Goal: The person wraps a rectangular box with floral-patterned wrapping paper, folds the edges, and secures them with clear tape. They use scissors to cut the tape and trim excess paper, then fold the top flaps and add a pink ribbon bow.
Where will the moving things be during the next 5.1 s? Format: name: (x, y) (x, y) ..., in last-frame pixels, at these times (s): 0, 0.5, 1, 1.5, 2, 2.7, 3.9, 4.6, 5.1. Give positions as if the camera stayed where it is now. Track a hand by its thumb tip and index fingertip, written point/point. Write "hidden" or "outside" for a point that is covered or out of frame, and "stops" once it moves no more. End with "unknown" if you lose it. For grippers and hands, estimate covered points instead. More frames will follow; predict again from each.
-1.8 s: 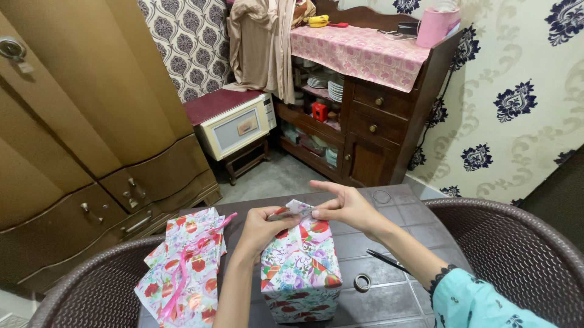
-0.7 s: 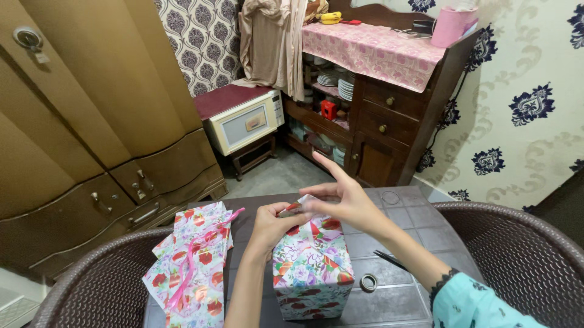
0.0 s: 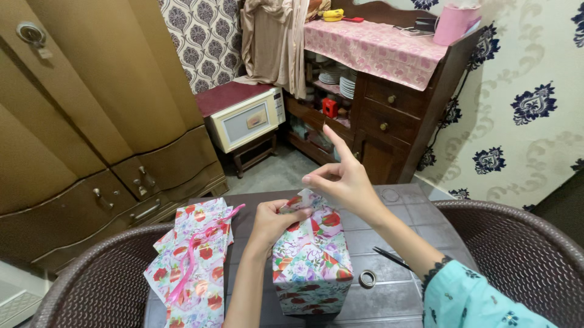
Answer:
left hand: (311, 213)/(307, 210) (310, 215)/(307, 210) (304, 220)/(302, 211) (295, 232)/(299, 218) (287, 249)/(300, 239) (290, 249)/(302, 244) (301, 248)/(289, 219) (308, 246)/(289, 199) (305, 258)/(271, 199)
right hand: (311, 181)/(330, 128) (308, 196)/(316, 144) (316, 217)/(317, 162) (328, 226)/(326, 178) (329, 238)/(327, 193) (339, 239)/(321, 236) (314, 244)/(316, 237) (312, 248)/(312, 218) (313, 245)/(313, 219)

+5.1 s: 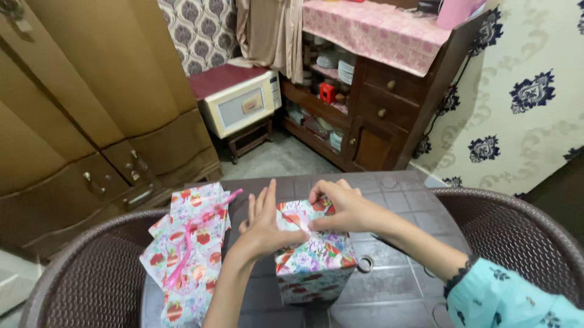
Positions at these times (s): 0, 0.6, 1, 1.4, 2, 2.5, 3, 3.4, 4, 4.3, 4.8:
roll of clear tape: (365, 264) (365, 264) (366, 264) (366, 263) (367, 263) (375, 261) (392, 274) (396, 277) (378, 255) (370, 252) (378, 261)
green-handled scissors: (404, 251) (404, 251) (404, 251) (404, 251) (404, 251) (404, 251) (404, 251) (404, 251) (413, 258) (419, 260) (442, 269)
left hand: (305, 244)/(271, 184) (310, 208)/(292, 181) (387, 224)/(384, 205) (384, 250)/(386, 234) (370, 269)/(364, 240) (384, 266)/(375, 238) (400, 268)/(394, 264) (406, 268)/(410, 260) (385, 261)/(388, 247) (380, 255)/(381, 241) (390, 266)/(392, 252)
right hand: (313, 230)/(313, 205) (341, 212)/(338, 194) (381, 222)/(373, 212) (394, 243)/(388, 237) (383, 268)/(375, 249) (391, 265)/(388, 256) (416, 259)/(416, 256) (423, 259)/(416, 247) (435, 274)/(427, 256) (443, 278)/(433, 265) (455, 297)/(451, 280)

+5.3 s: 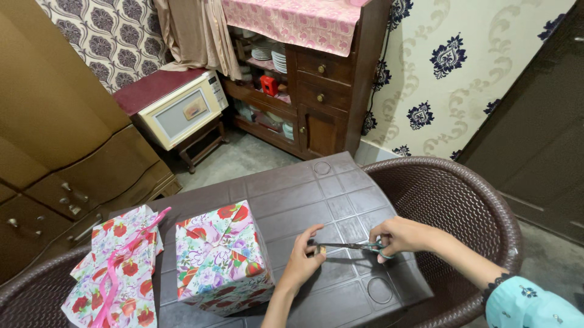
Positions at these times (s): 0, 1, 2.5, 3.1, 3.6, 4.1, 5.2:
roll of clear tape: (318, 250) (325, 255) (291, 252) stops
green-handled scissors: (356, 246) (343, 236) stops
left hand: (324, 253)/(321, 226) (337, 252)/(337, 239) (207, 213)/(214, 216) (217, 221)/(220, 230) (226, 231)/(219, 238) (223, 233)/(215, 237) (224, 239)/(214, 234)
right hand: (382, 262)/(376, 248) (355, 231)/(355, 230) (238, 209)/(242, 213) (242, 215)/(241, 223) (236, 228)/(247, 228) (226, 232)/(240, 229) (236, 235)/(251, 206)

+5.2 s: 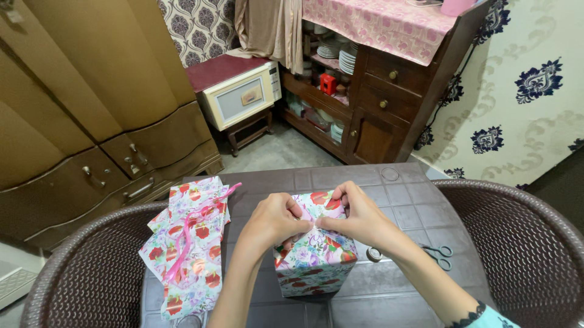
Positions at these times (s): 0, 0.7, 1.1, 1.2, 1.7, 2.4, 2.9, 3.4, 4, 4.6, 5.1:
roll of clear tape: (374, 253) (374, 253) (376, 254) (376, 254) (378, 255) (393, 258) (387, 319) (390, 281) (386, 283) (389, 285) (385, 288)
green-handled scissors: (433, 253) (433, 253) (433, 253) (433, 253) (433, 253) (433, 253) (433, 253) (433, 253) (433, 253) (444, 258) (454, 263)
left hand: (308, 227)/(296, 220) (309, 195)/(305, 193) (411, 219)/(407, 213) (409, 220)/(406, 218) (382, 266)/(368, 227) (401, 262)/(388, 223) (386, 262)/(379, 262) (404, 246)/(403, 238) (399, 243)/(400, 238) (400, 255)/(400, 238) (393, 258)/(393, 239)
right hand: (319, 225)/(335, 200) (359, 206)/(357, 199) (402, 222)/(393, 214) (405, 225)/(395, 218) (392, 256)/(382, 243) (402, 255)/(397, 254) (418, 244)/(415, 246) (408, 243)/(404, 244) (425, 250)/(419, 240) (444, 273)/(438, 250) (465, 278)/(456, 272)

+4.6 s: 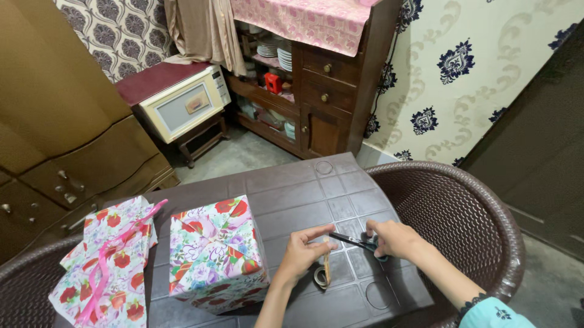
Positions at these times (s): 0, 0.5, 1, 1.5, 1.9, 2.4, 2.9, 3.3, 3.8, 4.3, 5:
green-handled scissors: (360, 243) (368, 247) (391, 254) (374, 255) (373, 254) (359, 226) (348, 230) stops
left hand: (330, 245)/(332, 228) (325, 250)/(327, 229) (329, 255)/(332, 235) (332, 257)/(335, 238) (330, 258)/(333, 233) (316, 239)/(315, 214) (314, 248)/(308, 206) (319, 246)/(309, 202) (242, 222)/(244, 220) (185, 225)/(177, 204) (205, 214)/(174, 193)
right hand: (378, 255)/(372, 233) (394, 257)/(386, 252) (403, 273)/(402, 265) (392, 274)/(392, 267) (391, 273)/(392, 266) (379, 245)/(376, 232) (353, 234)/(349, 223) (330, 222)/(328, 223) (254, 211)/(257, 207) (196, 211)/(202, 206) (205, 215)/(212, 211)

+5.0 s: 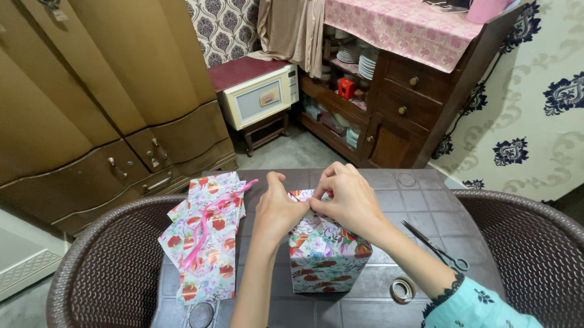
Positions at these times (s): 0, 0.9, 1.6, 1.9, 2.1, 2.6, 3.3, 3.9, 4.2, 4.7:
box wrapped in floral paper: (327, 246) (327, 246) (327, 246) (325, 244) (324, 240) (332, 235) (338, 240) (335, 221) (337, 213) (343, 220)
left hand: (308, 203)/(279, 178) (305, 209)/(275, 190) (307, 211)/(280, 183) (313, 208)/(279, 182) (307, 205)/(279, 185) (284, 211)/(301, 221) (294, 232)/(301, 217) (326, 233)/(296, 205) (333, 246)/(297, 216) (327, 211)/(294, 201)
right hand: (313, 204)/(318, 201) (314, 196)/(324, 190) (319, 224)/(328, 176) (320, 232)/(329, 181) (325, 224)/(337, 177) (366, 212)/(343, 226) (366, 235)/(356, 212) (345, 243)/(363, 206) (344, 254)/(373, 214) (366, 211)/(370, 193)

